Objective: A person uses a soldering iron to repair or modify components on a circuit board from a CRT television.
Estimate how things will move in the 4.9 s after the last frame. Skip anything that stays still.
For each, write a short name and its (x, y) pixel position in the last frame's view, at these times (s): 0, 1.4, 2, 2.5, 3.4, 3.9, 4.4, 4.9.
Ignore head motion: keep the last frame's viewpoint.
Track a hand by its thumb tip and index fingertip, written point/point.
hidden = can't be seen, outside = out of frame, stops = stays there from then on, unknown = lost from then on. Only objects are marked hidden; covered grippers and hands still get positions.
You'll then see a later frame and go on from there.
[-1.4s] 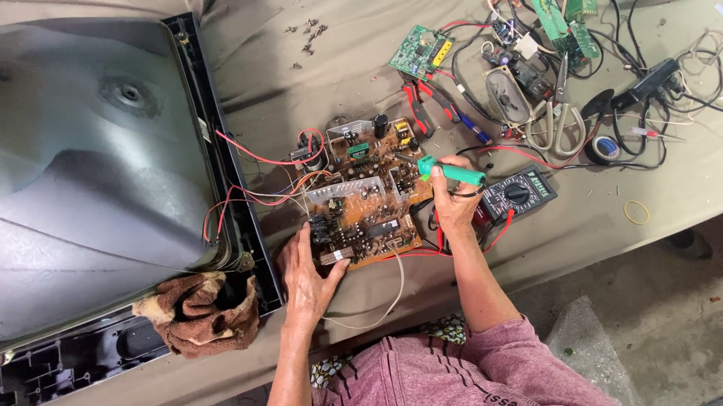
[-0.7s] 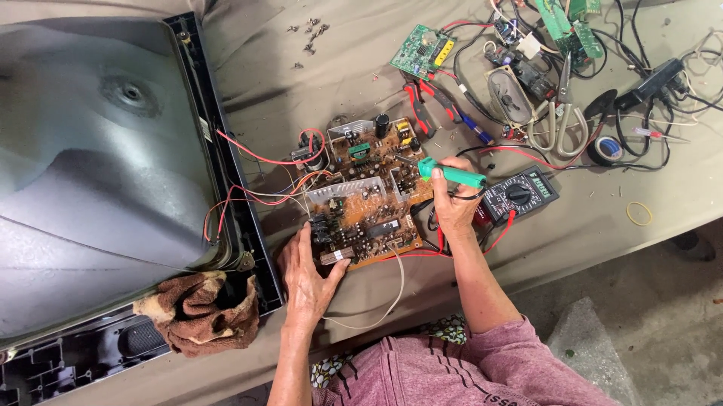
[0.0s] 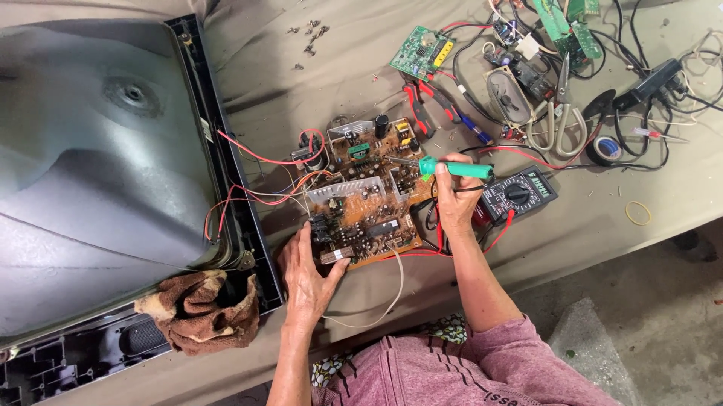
green-handled soldering iron: (445, 167) (443, 146) (435, 146) (444, 124) stops
left hand: (348, 262)/(307, 224) (348, 263)/(307, 226) (348, 262)/(308, 225) (350, 263)/(310, 225) (352, 258)/(310, 221) (349, 254)/(311, 221) (310, 199)/(293, 185) (309, 185)/(304, 175)
right hand: (442, 165)/(443, 162) (442, 145)/(441, 143) (434, 145)/(434, 145) (444, 117)/(441, 126) (438, 119)/(434, 126) (447, 119)/(444, 123) stops

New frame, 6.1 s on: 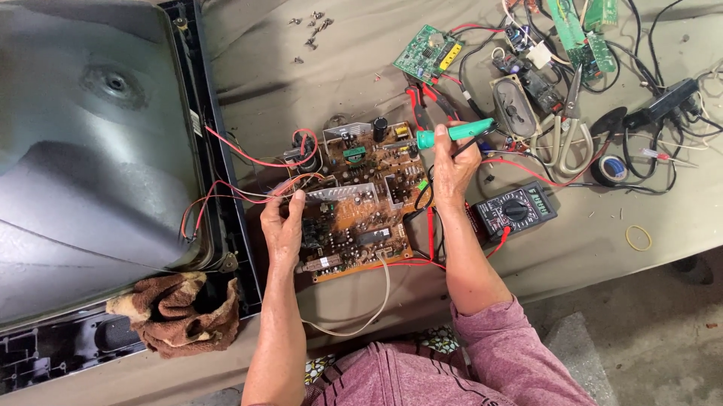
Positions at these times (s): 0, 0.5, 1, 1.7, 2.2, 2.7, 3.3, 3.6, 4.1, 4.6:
right hand: (442, 130)/(445, 128) (437, 133)/(442, 129) (440, 133)/(442, 131) (438, 133)/(442, 132) (441, 132)/(445, 131) (432, 135)/(437, 133) (436, 135)/(440, 133) (435, 134)/(440, 131) (439, 136)/(444, 133) (431, 140)/(431, 141)

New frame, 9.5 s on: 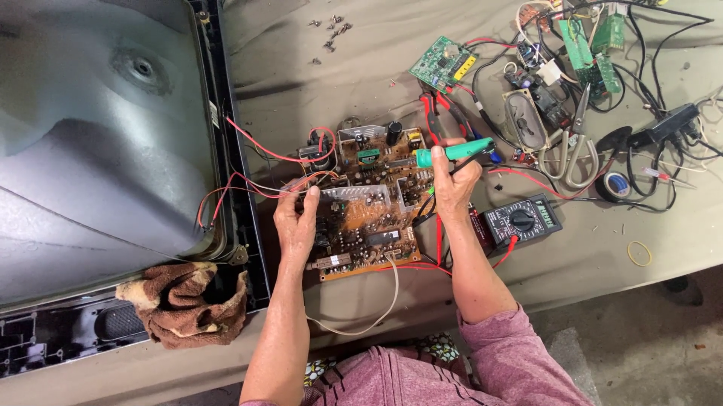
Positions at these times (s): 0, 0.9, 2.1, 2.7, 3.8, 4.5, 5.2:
green-handled soldering iron: (442, 155) (439, 155) (458, 150) (453, 152) (457, 149) (464, 142) (463, 144)
right hand: (439, 151)/(440, 153) (436, 149)/(436, 148) (456, 145)/(453, 145) (450, 146)/(452, 144) (452, 143)/(453, 143) (459, 138)/(459, 143) (459, 139)/(458, 144)

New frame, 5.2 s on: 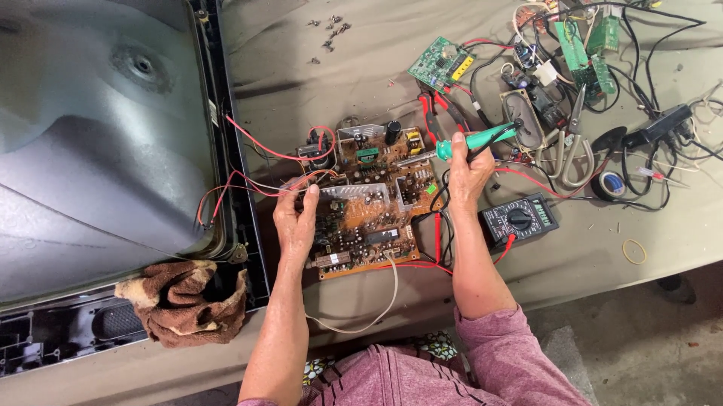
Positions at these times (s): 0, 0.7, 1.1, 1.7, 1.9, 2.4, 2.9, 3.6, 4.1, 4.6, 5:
green-handled soldering iron: (462, 143) (464, 144) (462, 143) (463, 144) (464, 144) (462, 143) (457, 143) (456, 146) (451, 146) (438, 146) (435, 148)
right hand: (458, 139)/(457, 144) (459, 138)/(457, 142) (458, 139)/(457, 142) (459, 139)/(458, 143) (460, 139)/(457, 143) (455, 138)/(456, 140) (451, 137)/(454, 137) (453, 144)/(457, 143) (448, 145)/(450, 144) (436, 140)/(433, 139) (434, 143)/(430, 141)

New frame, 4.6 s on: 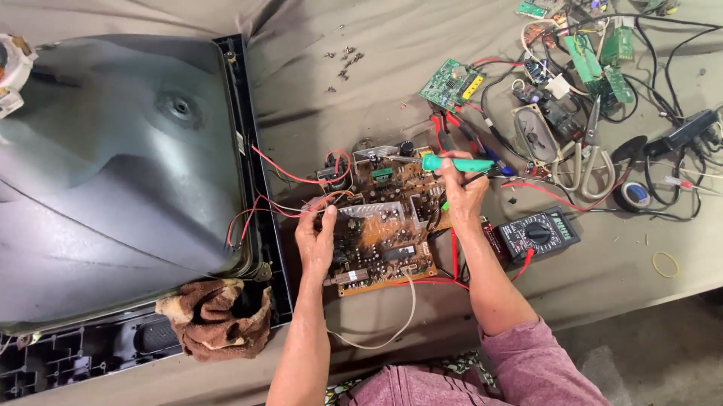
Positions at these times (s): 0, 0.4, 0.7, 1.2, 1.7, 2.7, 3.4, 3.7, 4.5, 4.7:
right hand: (445, 159)/(442, 158) (444, 162)/(439, 160) (442, 163)/(438, 162) (438, 162)/(434, 160) (451, 162)/(446, 163) (455, 168)/(452, 169) (454, 169)/(450, 170) (458, 168)/(453, 169) (450, 169)/(449, 171) (449, 169)/(450, 170)

